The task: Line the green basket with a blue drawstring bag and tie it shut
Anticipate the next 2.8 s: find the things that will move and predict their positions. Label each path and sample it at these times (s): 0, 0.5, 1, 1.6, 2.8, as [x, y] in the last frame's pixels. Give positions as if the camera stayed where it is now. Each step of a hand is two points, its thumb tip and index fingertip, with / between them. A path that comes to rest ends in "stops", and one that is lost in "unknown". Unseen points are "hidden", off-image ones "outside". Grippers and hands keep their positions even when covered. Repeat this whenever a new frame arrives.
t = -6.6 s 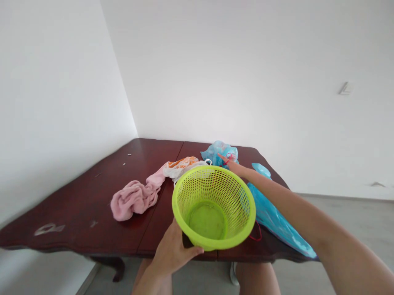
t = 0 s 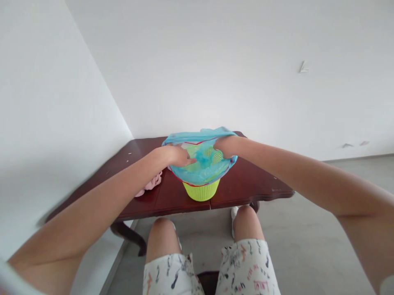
blue drawstring bag: [202, 158] [202, 161] [202, 163] [198, 162] [198, 166]

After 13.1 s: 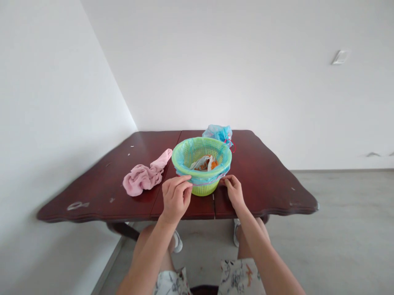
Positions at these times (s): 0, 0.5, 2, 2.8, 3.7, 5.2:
blue drawstring bag: [202, 162] [204, 159] [208, 161] [202, 161] [198, 149] [202, 158]
left hand: [189, 184]/[191, 185] [195, 175]/[196, 177] [211, 201]/[206, 173] [173, 170]/[177, 171] [172, 142]/[171, 154] [194, 148]/[201, 149]
right hand: [225, 178]/[223, 180] [230, 183]/[233, 177] [237, 169]/[235, 168] [236, 169]/[234, 169] [216, 136]/[218, 142] unknown

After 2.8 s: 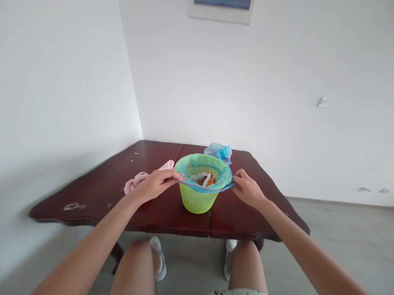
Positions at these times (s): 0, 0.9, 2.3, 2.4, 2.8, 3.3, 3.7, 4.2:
blue drawstring bag: [204, 175] [200, 163] [204, 172] [204, 171] [206, 167] [202, 169] [196, 179] [193, 181]
left hand: [180, 180]/[183, 182] [181, 155]/[178, 165] [199, 162]/[205, 163] [197, 160]/[199, 161] [186, 151]/[186, 151] [169, 146]/[172, 146] [149, 165]/[160, 156] [144, 174]/[143, 178]
right hand: [234, 186]/[233, 186] [219, 153]/[220, 159] unknown

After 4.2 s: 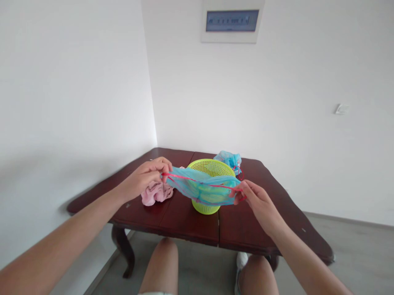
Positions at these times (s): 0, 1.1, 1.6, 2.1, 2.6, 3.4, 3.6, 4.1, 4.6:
blue drawstring bag: [203, 187] [210, 179] [212, 183] [210, 185] [215, 189] [218, 193] [219, 177] stops
left hand: [161, 178]/[161, 181] [229, 161]/[225, 168] [221, 157]/[223, 161] [218, 152]/[220, 160] [225, 171]/[223, 176] [229, 193]/[247, 186] [224, 197]/[238, 198] [216, 186]/[209, 173] [207, 187]/[219, 185]
right hand: [241, 181]/[234, 194] [225, 169]/[217, 165] [222, 167]/[218, 166] [229, 166]/[228, 172] [232, 172]/[226, 166] [220, 173]/[222, 181] [232, 161]/[230, 167] [235, 164]/[235, 175] [217, 195]/[217, 170]

